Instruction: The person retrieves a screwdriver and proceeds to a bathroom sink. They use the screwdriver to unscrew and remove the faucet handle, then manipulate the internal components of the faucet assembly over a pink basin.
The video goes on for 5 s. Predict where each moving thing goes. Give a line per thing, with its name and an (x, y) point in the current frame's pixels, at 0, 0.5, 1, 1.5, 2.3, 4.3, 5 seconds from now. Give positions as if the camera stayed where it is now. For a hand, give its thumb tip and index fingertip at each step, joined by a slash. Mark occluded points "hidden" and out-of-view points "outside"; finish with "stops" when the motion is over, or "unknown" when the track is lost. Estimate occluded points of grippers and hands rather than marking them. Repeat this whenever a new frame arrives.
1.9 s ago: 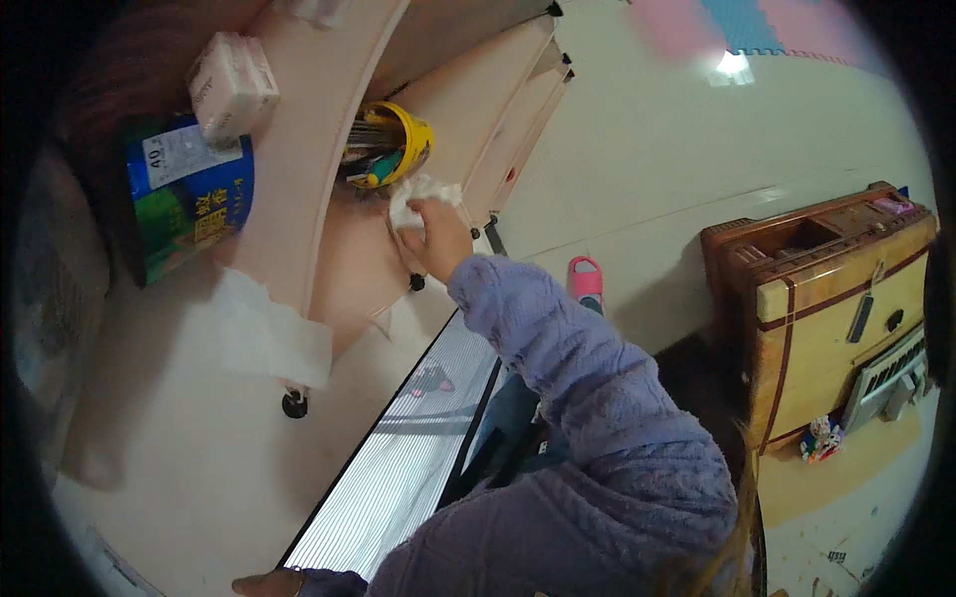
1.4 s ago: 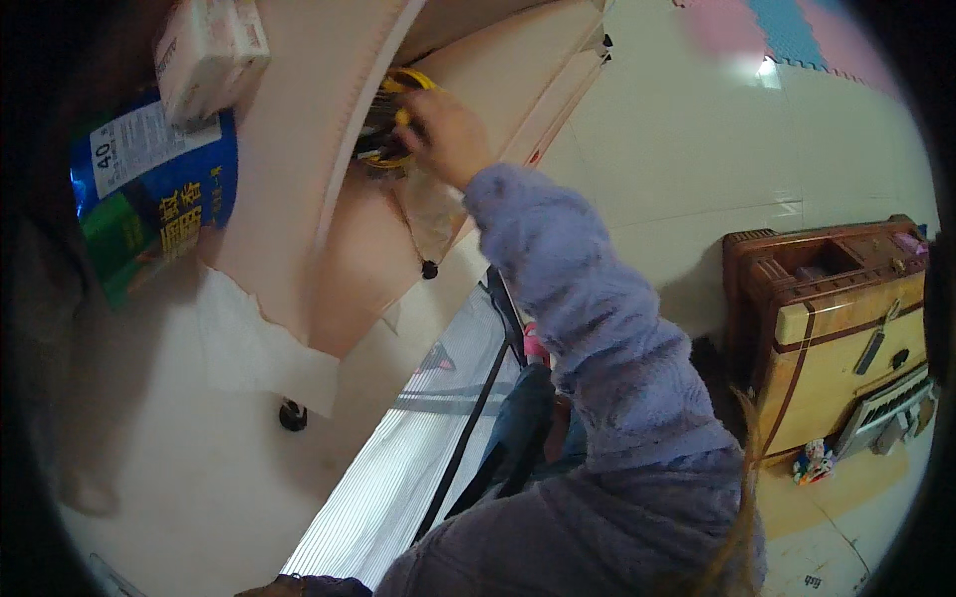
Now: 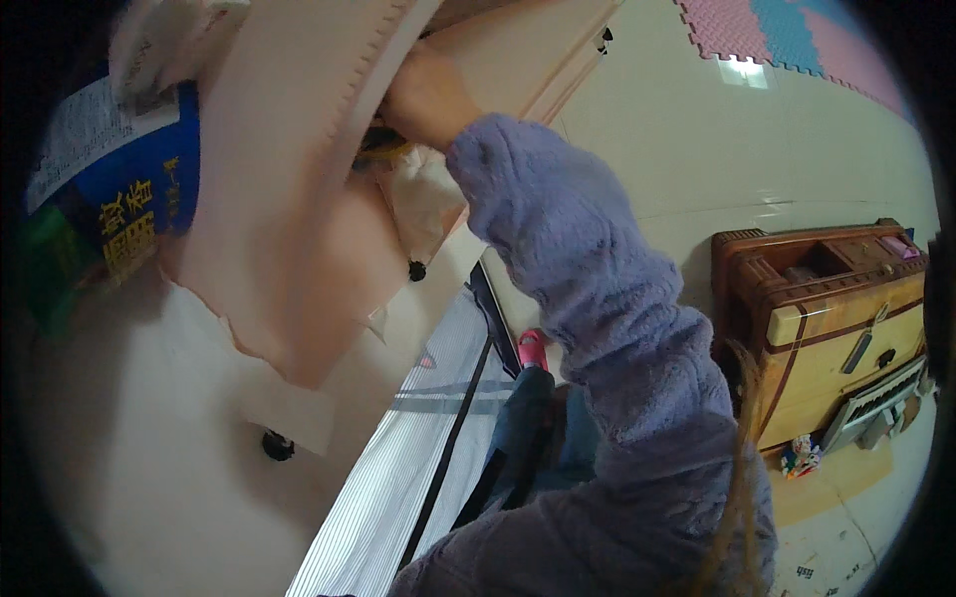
yellow-handled screwdriver: hidden hidden (519, 217) (468, 596) (406, 583) (164, 263) (106, 170)
left hand: outside outside (237, 583)/outside outside/(399, 585) outside/(372, 586) unknown
right hand: (373, 93)/(359, 74) (361, 50)/(356, 34) (569, 225)/(577, 211) (514, 591)/(519, 584) (417, 583)/(399, 583) (163, 269)/(167, 260) (104, 173)/(109, 167)

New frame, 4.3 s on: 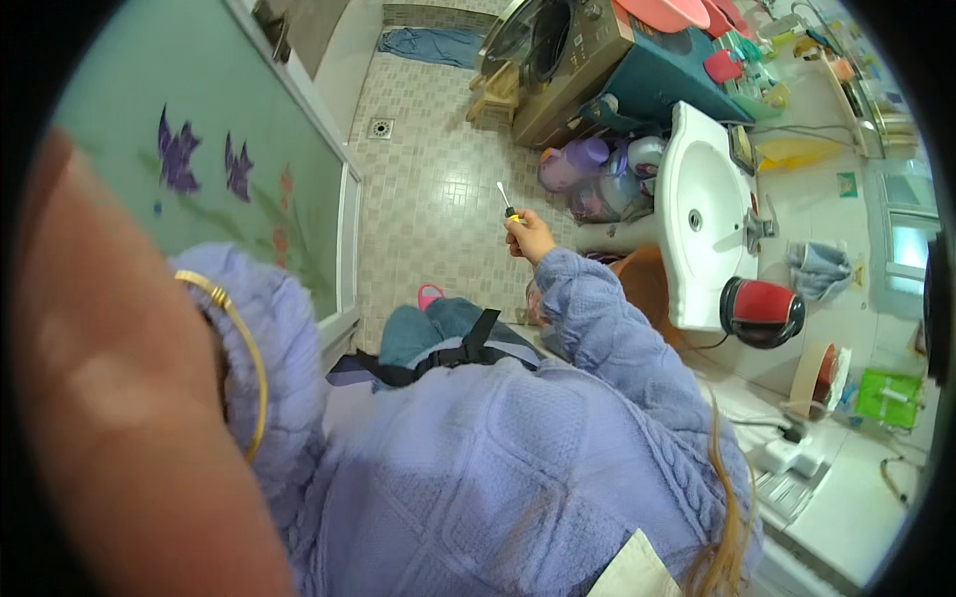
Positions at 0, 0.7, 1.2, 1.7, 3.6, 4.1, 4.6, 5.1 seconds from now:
yellow-handled screwdriver: (512, 216) (517, 16) outside outside outside outside stops
right hand: (499, 220)/(501, 215) (507, 11)/(506, 14) outside outside outside stops

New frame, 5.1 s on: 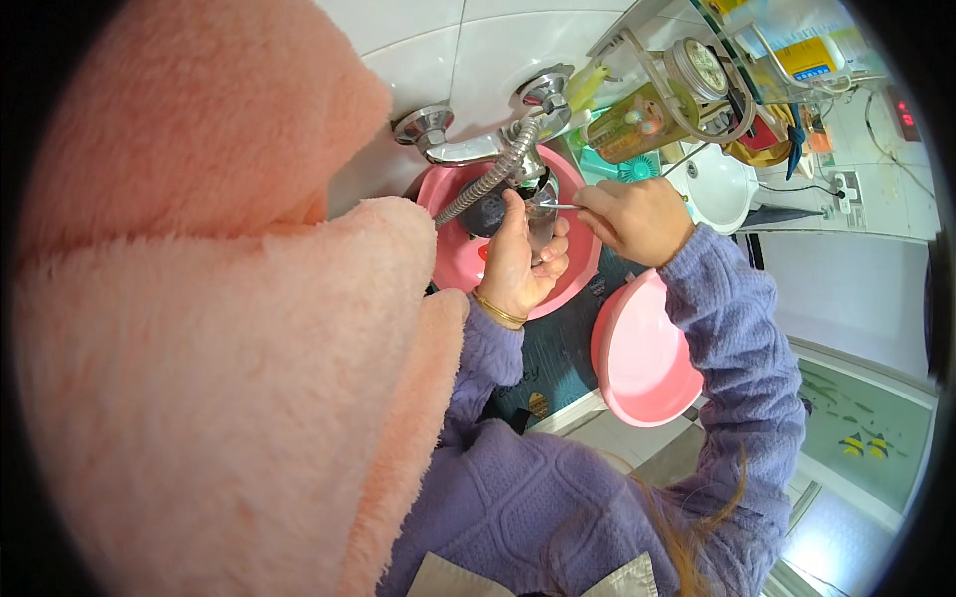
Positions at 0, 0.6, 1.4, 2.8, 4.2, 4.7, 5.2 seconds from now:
yellow-handled screwdriver: (583, 207) (586, 213) hidden (599, 208) (595, 165) (606, 174) (590, 173)
chrome faucet handle: (541, 212) (540, 209) (522, 197) (537, 207) stops
right hand: (587, 218)/(593, 208) (594, 229)/(592, 219) (564, 234)/(565, 221) (607, 218)/(617, 202) (655, 113)/(616, 135) (671, 136)/(629, 156) (654, 114)/(618, 136)

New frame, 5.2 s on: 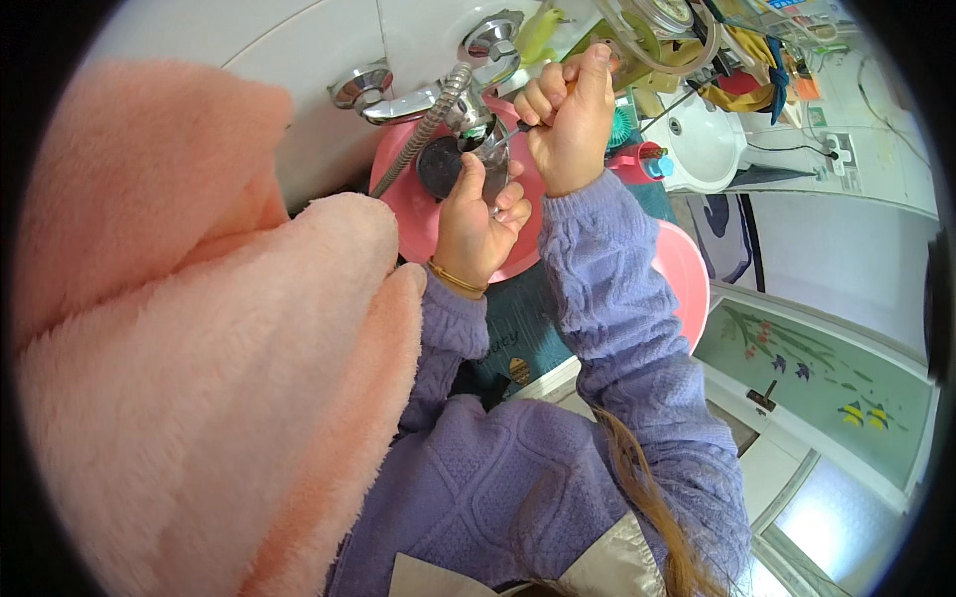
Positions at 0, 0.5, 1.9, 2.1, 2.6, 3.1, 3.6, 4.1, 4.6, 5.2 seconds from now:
yellow-handled screwdriver: (541, 115) (559, 120) (537, 201) (515, 238) (548, 201) (541, 150) (593, 178) (643, 251) (659, 570) (642, 580)
left hand: (464, 156)/(499, 157) (463, 156)/(497, 157) (453, 149)/(506, 168) (452, 149)/(510, 174) (452, 148)/(509, 172) (452, 146)/(503, 154) (477, 250)/(505, 246) (471, 314)/(482, 307) (504, 385)/(512, 376) (508, 412)/(516, 400)
right hand: (607, 47)/(569, 74) (638, 69)/(596, 89) (532, 226)/(541, 227) (489, 276)/(510, 258) (567, 217)/(550, 225) (596, 110)/(582, 146) (678, 177)/(639, 199) (707, 235)/(678, 259) outside outside

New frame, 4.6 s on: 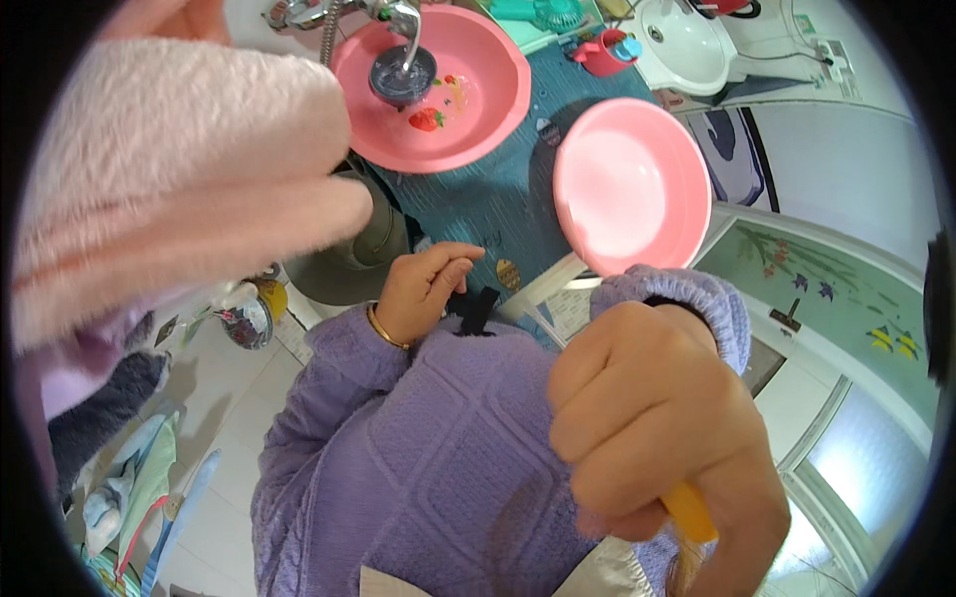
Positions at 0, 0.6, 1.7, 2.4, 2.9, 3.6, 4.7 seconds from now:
yellow-handled screwdriver: (650, 463) (640, 496) (440, 75) (442, 68) (447, 66) (459, 164) (503, 64)
left hand: (463, 262)/(474, 254) (473, 295)/(483, 282) (394, 43)/(372, 48) (398, 43)/(387, 42) (378, 65)/(394, 57) (400, 151)/(423, 121) (403, 73)/(398, 61)
right hand: (610, 531)/(632, 554) (679, 584)/outside (405, 55)/(403, 47) (406, 69)/(424, 18) (411, 64)/(424, 29) (438, 164)/(435, 149) (472, 41)/(467, 46)

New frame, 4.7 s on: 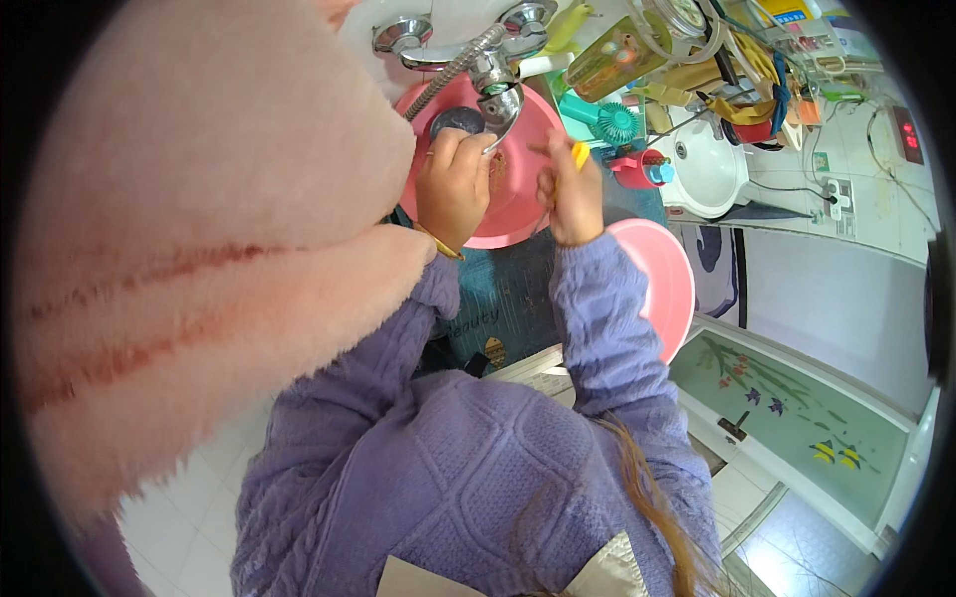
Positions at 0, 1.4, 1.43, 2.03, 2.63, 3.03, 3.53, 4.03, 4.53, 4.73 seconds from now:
yellow-handled screwdriver: (569, 172) hidden hidden (525, 151) (617, 152) (564, 147) (553, 143) (540, 137) (540, 160) (537, 161)
left hand: (487, 151)/(489, 138) (515, 150)/(522, 136) (513, 148)/(520, 135) (509, 143)/(510, 127) (507, 145)/(513, 131) (508, 145)/(516, 132) (503, 145)/(512, 130) (495, 150)/(511, 131) (482, 138)/(479, 116) (467, 109)/(498, 98)
right hand: (553, 142)/(543, 141) (525, 101)/(480, 110) (523, 100)/(480, 109) (524, 114)/(506, 118) (615, 144)/(612, 140) (552, 152)/(561, 132) (536, 147)/(545, 127) (529, 141)/(538, 122) (528, 161)/(532, 136) (530, 159)/(534, 135)

